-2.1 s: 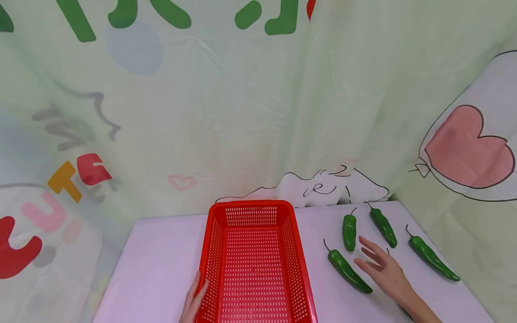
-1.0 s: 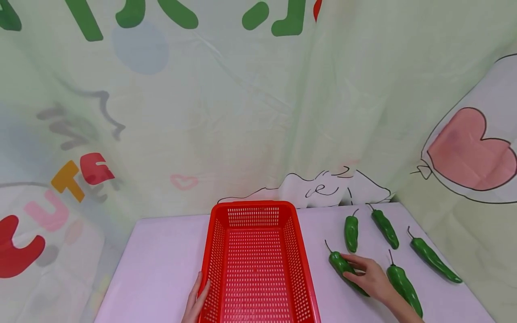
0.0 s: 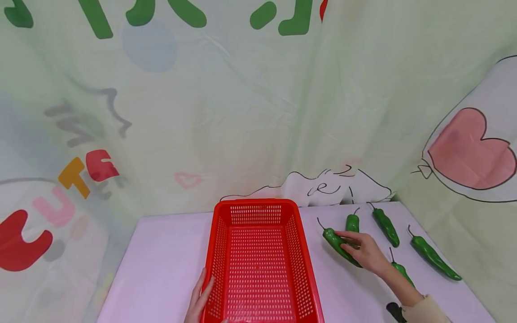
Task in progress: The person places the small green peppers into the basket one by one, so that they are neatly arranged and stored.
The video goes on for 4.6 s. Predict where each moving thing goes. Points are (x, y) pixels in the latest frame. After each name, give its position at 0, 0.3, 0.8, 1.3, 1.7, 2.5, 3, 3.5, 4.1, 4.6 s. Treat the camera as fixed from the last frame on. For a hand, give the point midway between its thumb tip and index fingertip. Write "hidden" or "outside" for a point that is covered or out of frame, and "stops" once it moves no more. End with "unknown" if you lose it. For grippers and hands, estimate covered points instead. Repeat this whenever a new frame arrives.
green pepper: (341, 247) (333, 234) (316, 219) (282, 209) (260, 210) (249, 217) (250, 227) (252, 232) (253, 232) (256, 229)
right hand: (349, 240) (342, 227) (324, 212) (292, 203) (271, 206) (256, 213) (256, 223) (259, 227) (259, 227) (264, 212)

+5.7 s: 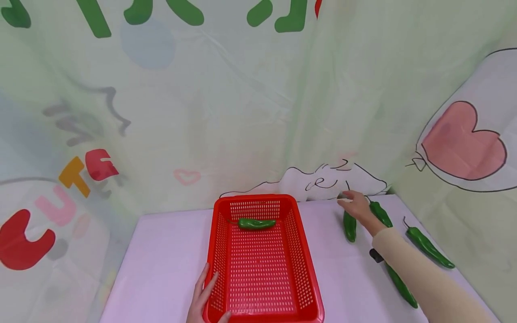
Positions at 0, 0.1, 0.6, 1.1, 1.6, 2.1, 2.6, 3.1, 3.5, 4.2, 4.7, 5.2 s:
green pepper: (350, 225) (350, 225) (350, 225) (353, 223) (354, 224) (347, 215) (336, 208) (317, 204) (293, 208) (261, 223) (258, 229) (256, 232)
right hand: (352, 197) (353, 200) (355, 204) (363, 209) (367, 211) (358, 203) (344, 195) (322, 192) (296, 198) (263, 218) (258, 227) (259, 231)

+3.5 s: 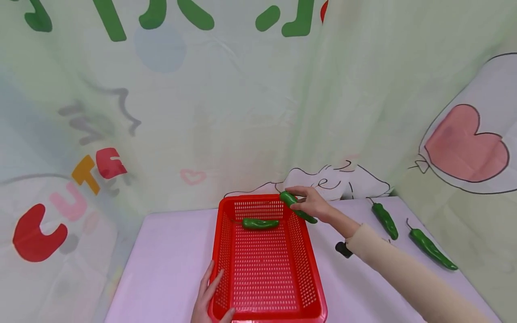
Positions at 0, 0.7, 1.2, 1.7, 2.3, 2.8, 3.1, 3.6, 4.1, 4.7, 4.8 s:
green pepper: (297, 207) (265, 222) (262, 229) (260, 232) stops
right hand: (299, 199) (267, 217) (262, 226) (263, 231) (262, 235) (263, 234) (264, 229) (274, 217) (308, 204) (360, 215) (365, 218)

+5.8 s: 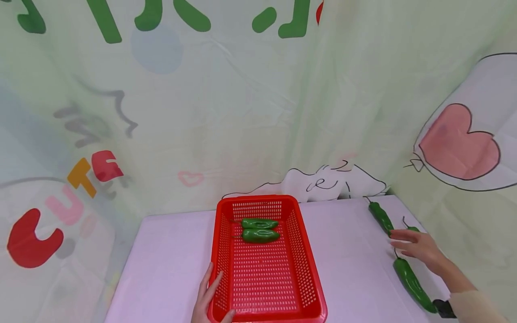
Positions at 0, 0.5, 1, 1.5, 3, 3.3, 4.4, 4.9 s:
green pepper: (413, 283) (415, 284) (407, 282) (398, 277) (397, 276) (392, 272) (361, 232) (337, 221)
right hand: (402, 238) (414, 245) (413, 251) (394, 244) (399, 254) (394, 250) (362, 214) (337, 202)

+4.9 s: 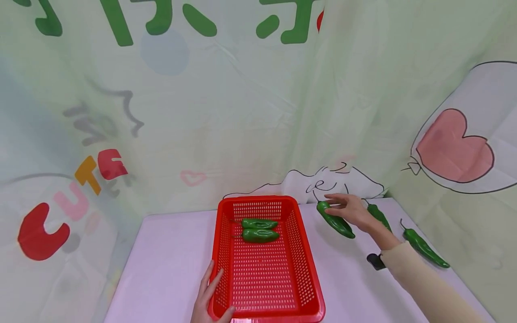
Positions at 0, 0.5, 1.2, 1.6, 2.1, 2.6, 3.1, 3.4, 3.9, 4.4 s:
green pepper: (335, 220) (302, 218) (269, 232) (265, 238) (264, 245) (261, 250) stops
right hand: (336, 203) (301, 205) (264, 223) (260, 232) (259, 241) (258, 248) (258, 241) (263, 226) (290, 207) (331, 201)

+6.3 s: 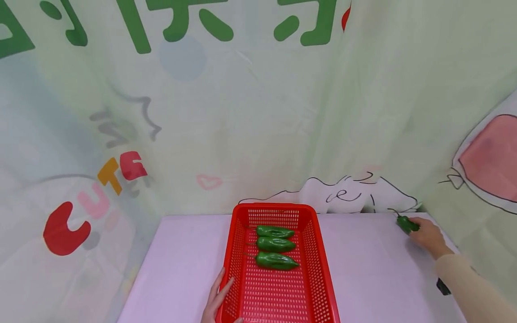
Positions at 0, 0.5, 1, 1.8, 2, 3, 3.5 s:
green pepper: (412, 232) (407, 235) (385, 225) (375, 236) (361, 232) (288, 238) (278, 258)
right hand: (424, 226) (420, 228) (399, 219) (388, 229) (374, 224) (298, 231) (287, 251)

